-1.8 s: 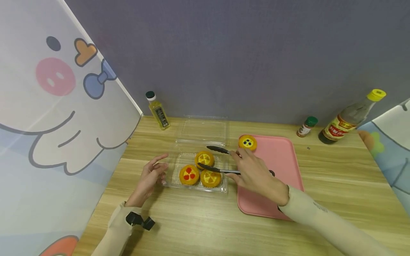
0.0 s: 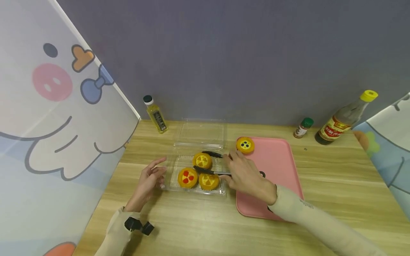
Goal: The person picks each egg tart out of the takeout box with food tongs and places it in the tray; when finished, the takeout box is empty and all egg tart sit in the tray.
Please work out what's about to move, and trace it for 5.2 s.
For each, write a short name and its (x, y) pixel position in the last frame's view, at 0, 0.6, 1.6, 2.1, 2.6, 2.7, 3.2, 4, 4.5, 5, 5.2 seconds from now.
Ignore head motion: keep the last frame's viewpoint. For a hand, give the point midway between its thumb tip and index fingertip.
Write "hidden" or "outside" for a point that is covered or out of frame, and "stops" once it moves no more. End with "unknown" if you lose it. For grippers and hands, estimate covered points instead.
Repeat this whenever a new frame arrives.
metal tongs with black tips: (224, 166) (225, 165) (239, 159) (252, 159) (263, 156) (265, 157) (275, 154) (286, 156) (290, 157) stops
egg tart with yellow fruit pieces: (202, 161) (202, 159) (216, 148) (228, 147) (241, 144) (243, 144) (252, 141) (266, 143) (271, 146) stops
right hand: (222, 169) (222, 167) (241, 163) (252, 162) (265, 161) (267, 161) (277, 159) (292, 160) (297, 162) stops

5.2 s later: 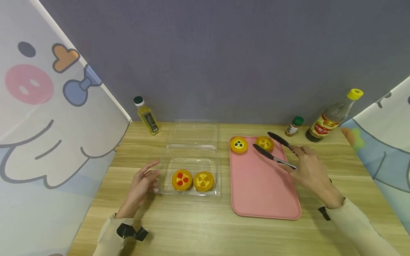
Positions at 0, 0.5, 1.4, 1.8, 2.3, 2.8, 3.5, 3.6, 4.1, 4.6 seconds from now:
metal tongs with black tips: (283, 154) (268, 154) (235, 164) (227, 167) (218, 172) (212, 173) (204, 174) stops
right hand: (289, 158) (272, 159) (236, 167) (226, 171) (216, 175) (210, 176) (202, 177) stops

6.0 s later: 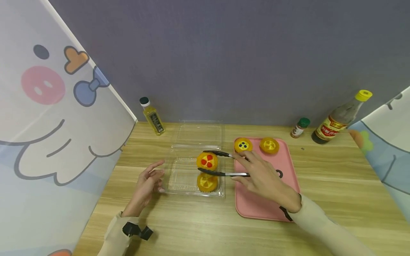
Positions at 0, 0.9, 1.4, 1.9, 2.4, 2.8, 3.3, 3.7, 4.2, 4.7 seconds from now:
metal tongs with black tips: (232, 166) (256, 167) (266, 170) (266, 173) (266, 174) (267, 173) (264, 172) (258, 170) (251, 170) (241, 170)
egg tart with red fruit pieces: (207, 162) (233, 160) (243, 162) (244, 165) (241, 167) stops
right hand: (232, 170) (259, 171) (270, 175) (270, 178) (270, 179) (271, 178) (268, 177) (263, 175) (253, 174) (241, 173)

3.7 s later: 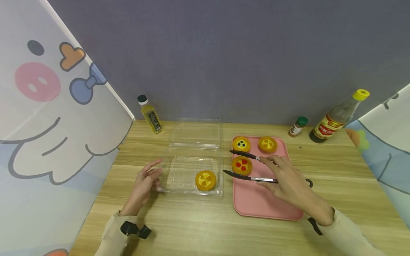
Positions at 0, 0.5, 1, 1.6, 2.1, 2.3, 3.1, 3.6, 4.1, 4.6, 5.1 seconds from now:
metal tongs with black tips: (257, 169) (249, 169) (240, 169) (230, 170) (227, 172) (226, 172) (220, 169) (219, 168) (219, 169) (219, 170) (223, 169)
egg tart with yellow fruit pieces: (206, 181) (206, 181) (206, 181) (206, 181) (205, 179) (204, 179) (199, 173) (199, 173) (199, 173) (198, 173) (200, 170)
right hand: (261, 174) (251, 173) (240, 172) (232, 172) (228, 174) (226, 174) (220, 172) (220, 170) (219, 171) (219, 173) (222, 173)

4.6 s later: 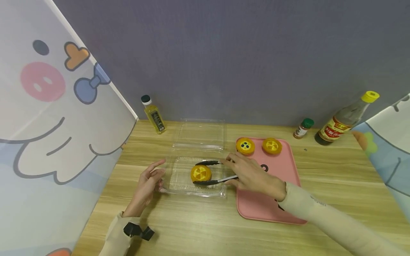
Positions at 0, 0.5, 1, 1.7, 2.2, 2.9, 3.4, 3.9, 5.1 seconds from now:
metal tongs with black tips: (222, 171) (227, 171) (235, 169) (254, 170) (270, 171) (290, 174) (298, 179) (298, 179) (310, 175)
egg tart with yellow fruit pieces: (201, 174) (203, 172) (209, 167) (227, 164) (243, 164) (264, 163) (273, 167) stops
right hand: (222, 175) (225, 175) (236, 173) (256, 174) (273, 176) (295, 179) (305, 185) (305, 185) (317, 180)

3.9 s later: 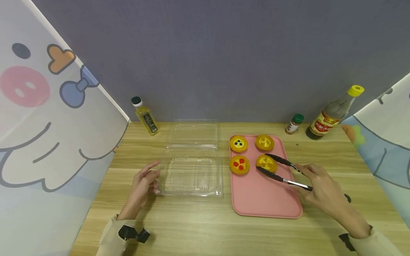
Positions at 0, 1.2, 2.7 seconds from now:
metal tongs with black tips: (290, 174) (302, 170) (328, 169)
right hand: (297, 180) (309, 174) (337, 174)

